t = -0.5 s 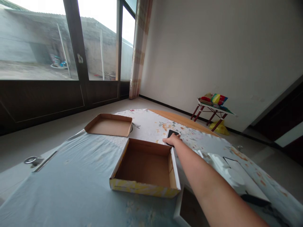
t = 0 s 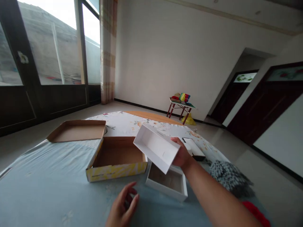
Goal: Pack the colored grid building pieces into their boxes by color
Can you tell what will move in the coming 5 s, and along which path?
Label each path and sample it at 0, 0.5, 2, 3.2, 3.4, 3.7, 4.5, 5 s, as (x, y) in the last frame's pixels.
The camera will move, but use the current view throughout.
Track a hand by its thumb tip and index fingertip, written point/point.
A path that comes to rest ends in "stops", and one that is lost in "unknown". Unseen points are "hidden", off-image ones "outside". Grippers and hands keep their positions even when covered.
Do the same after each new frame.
white phone box lid with dark top: (156, 148) outside outside outside outside outside outside outside
stack of red square grid pieces: outside outside outside (197, 223) outside outside stops
left hand: (136, 196)/(135, 185) outside/(159, 193) outside/(160, 206) outside/(159, 205) unknown

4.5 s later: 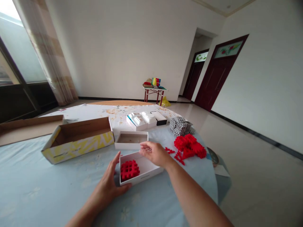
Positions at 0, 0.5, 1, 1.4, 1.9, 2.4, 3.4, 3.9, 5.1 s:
stack of red toothed grid pieces: (180, 143) (180, 143) (179, 144) (179, 144) (178, 143) (146, 156) (146, 164) (145, 164) (147, 159)
left hand: (126, 182)/(119, 154) (126, 179)/(119, 153) (126, 180)/(119, 154) (126, 181)/(119, 154) (126, 180)/(119, 153) (126, 182)/(119, 154) (126, 182)/(119, 154) (126, 182)/(119, 154) (126, 184)/(125, 157)
right hand: (141, 154)/(140, 146) (176, 144)/(174, 131) (182, 152)/(174, 138) (182, 150)/(175, 139) (182, 148)/(176, 138) (150, 167)/(141, 152) (160, 166)/(147, 159) (155, 169)/(138, 157) (149, 164)/(146, 158)

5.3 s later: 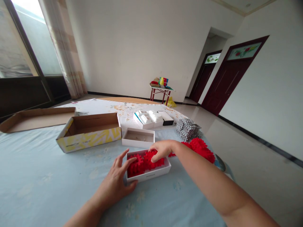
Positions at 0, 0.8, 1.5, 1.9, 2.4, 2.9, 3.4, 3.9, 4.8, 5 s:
stack of red toothed grid pieces: (153, 160) (151, 163) (152, 163) (151, 164) (150, 163) (147, 164) stops
small bunch of red grid pieces: (197, 145) (197, 145) (197, 145) (197, 145) (197, 145) (197, 145) (191, 144) (185, 145) (172, 138) (154, 151)
left hand: (132, 180)/(137, 161) (136, 174)/(138, 160) (137, 172)/(138, 159) (138, 172)/(138, 159) (136, 170)/(137, 159) (133, 175)/(123, 149) (131, 173)/(121, 149) (131, 175)/(123, 149) (131, 177)/(124, 150) (131, 177)/(124, 150)
right hand: (154, 164)/(153, 159) (153, 166)/(146, 162) (159, 160)/(145, 152) (158, 154)/(151, 149) (155, 161)/(153, 156) (164, 153)/(161, 151) (188, 148)/(180, 138) (185, 153)/(178, 145) (173, 147)/(166, 131) (156, 163)/(145, 141)

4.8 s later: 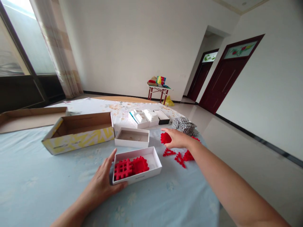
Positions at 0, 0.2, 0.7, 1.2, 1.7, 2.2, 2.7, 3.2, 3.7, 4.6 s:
small bunch of red grid pieces: (166, 138) (146, 152) (139, 161) (152, 151) (152, 156) (151, 159) (150, 158) (150, 160) (151, 161) (152, 162)
right hand: (166, 147)/(160, 131) (148, 164)/(136, 142) (142, 174)/(130, 150) (156, 159)/(145, 143) (156, 164)/(144, 149) (158, 165)/(148, 156) (154, 166)/(144, 153) (153, 167)/(145, 153) (151, 159)/(146, 156) (151, 156)/(148, 157)

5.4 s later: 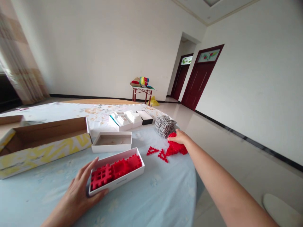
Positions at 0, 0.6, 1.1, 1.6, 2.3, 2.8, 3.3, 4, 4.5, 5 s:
bunch of red round grid pieces: (173, 140) (170, 137) (146, 143) (130, 161) (131, 154) (131, 160) (120, 163) (135, 159) (131, 147) (108, 160)
left hand: (103, 183)/(98, 159) (103, 187)/(97, 160) stops

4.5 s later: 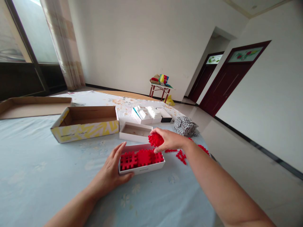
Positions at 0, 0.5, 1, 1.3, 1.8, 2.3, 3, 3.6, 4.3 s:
bunch of red round grid pieces: (156, 139) (136, 146) (133, 150) (132, 149) (134, 149) (134, 149) (131, 149) (137, 148) (137, 148)
red triangular grid piece: hidden hidden hidden (133, 146) (141, 139) (131, 144) hidden hidden hidden
left hand: (129, 171)/(126, 143) (129, 171)/(125, 142) (129, 172)/(127, 144) (130, 172)/(126, 147) (129, 172)/(125, 143) (130, 172)/(127, 143) (130, 167)/(125, 145) (131, 169)/(131, 148) (131, 168)/(131, 147)
right hand: (157, 154)/(151, 135) (137, 158)/(131, 146) (136, 152)/(128, 146) (134, 148)/(129, 148) (144, 139)/(140, 137) (139, 142)/(137, 137) (135, 149)/(131, 148) (152, 136)/(149, 137) (156, 140)/(152, 138)

